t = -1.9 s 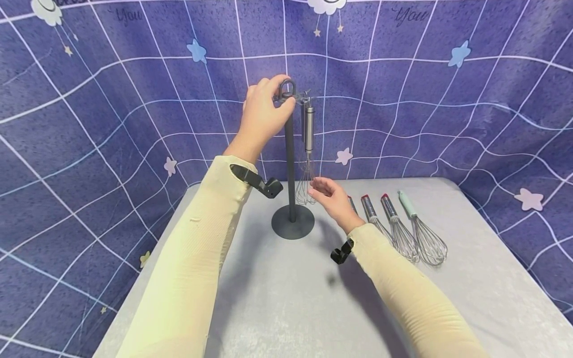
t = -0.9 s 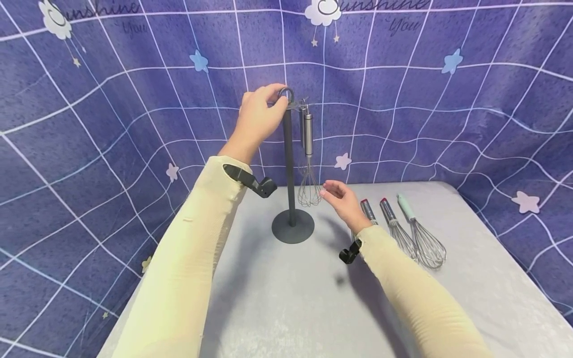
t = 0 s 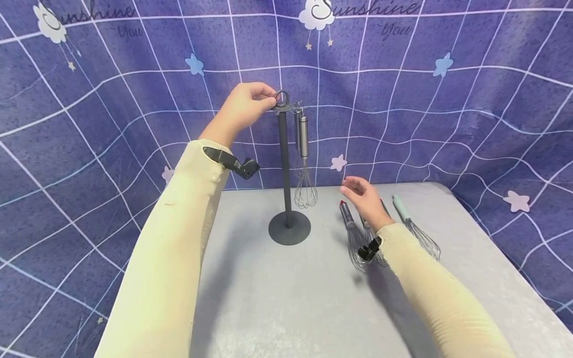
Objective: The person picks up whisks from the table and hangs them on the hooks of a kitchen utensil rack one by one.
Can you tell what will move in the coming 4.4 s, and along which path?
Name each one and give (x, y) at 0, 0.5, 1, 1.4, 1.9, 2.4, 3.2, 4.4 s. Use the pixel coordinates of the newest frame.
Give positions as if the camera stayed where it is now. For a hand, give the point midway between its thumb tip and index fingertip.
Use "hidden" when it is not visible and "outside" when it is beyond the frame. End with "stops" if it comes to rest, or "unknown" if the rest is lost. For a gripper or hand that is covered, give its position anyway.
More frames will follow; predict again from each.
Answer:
right hand: (337, 183) (340, 185) (343, 186) (347, 187) (353, 187) (361, 188) (364, 191) (397, 206)

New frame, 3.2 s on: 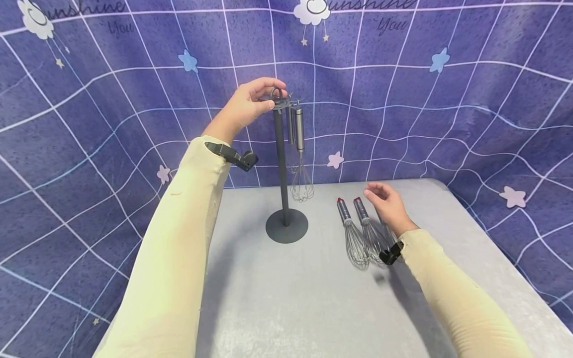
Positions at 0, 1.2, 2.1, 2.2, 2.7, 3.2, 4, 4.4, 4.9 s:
mint-green handled whisk: (408, 223) (408, 223) (405, 222) (405, 222) (405, 221) (406, 212) (401, 206) (398, 201) (395, 197)
right hand: (361, 189) (394, 203) (404, 230) (404, 231) (403, 223) (400, 211) (396, 203) (394, 197) (392, 193)

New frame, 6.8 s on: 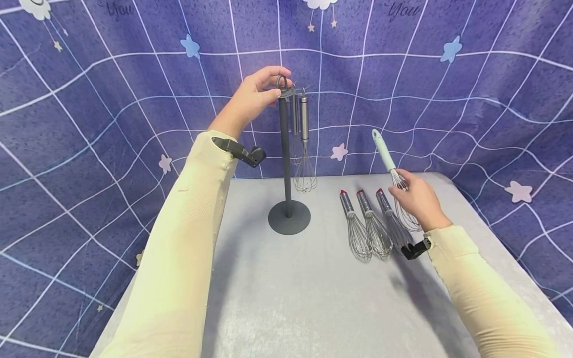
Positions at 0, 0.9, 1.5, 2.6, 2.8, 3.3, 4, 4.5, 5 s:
mint-green handled whisk: (399, 182) (395, 178) (391, 174) (384, 166) (382, 164) (377, 160) (369, 154) (361, 150) (352, 148)
right hand: (388, 177) (383, 172) (378, 169) (371, 161) (369, 159) (364, 155) (354, 150) (348, 146) (340, 145)

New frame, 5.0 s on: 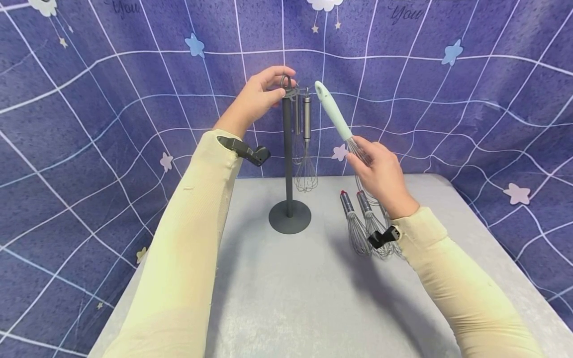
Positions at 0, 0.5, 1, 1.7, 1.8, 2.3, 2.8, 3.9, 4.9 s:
mint-green handled whisk: (355, 148) (350, 146) (349, 146) (341, 149) (338, 150) (321, 150) (309, 149) (310, 141) (310, 141)
right hand: (343, 145) (339, 145) (340, 145) (331, 147) (328, 148) (311, 157) (300, 160) (312, 175) (321, 188)

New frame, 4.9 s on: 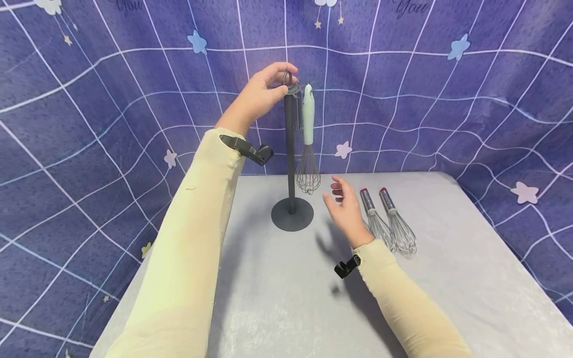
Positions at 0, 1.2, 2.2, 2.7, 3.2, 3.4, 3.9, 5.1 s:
right hand: (323, 186) (352, 177) (379, 174) (394, 187) (393, 205) (393, 212) (391, 221) (394, 222)

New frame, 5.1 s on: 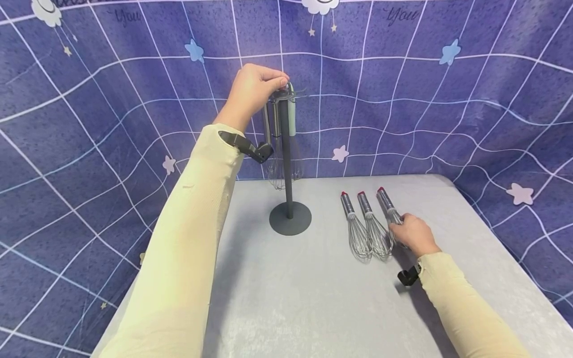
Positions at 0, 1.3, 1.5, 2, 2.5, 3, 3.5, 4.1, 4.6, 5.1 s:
steel whisk with red cap: (396, 220) (391, 184) (389, 181) (382, 171) (376, 162) (368, 157) (361, 149) (353, 143) (343, 142) (336, 143)
right hand: (390, 224) (384, 188) (381, 186) (376, 176) (369, 168) (364, 163) (358, 156) (350, 151) (341, 152) (335, 153)

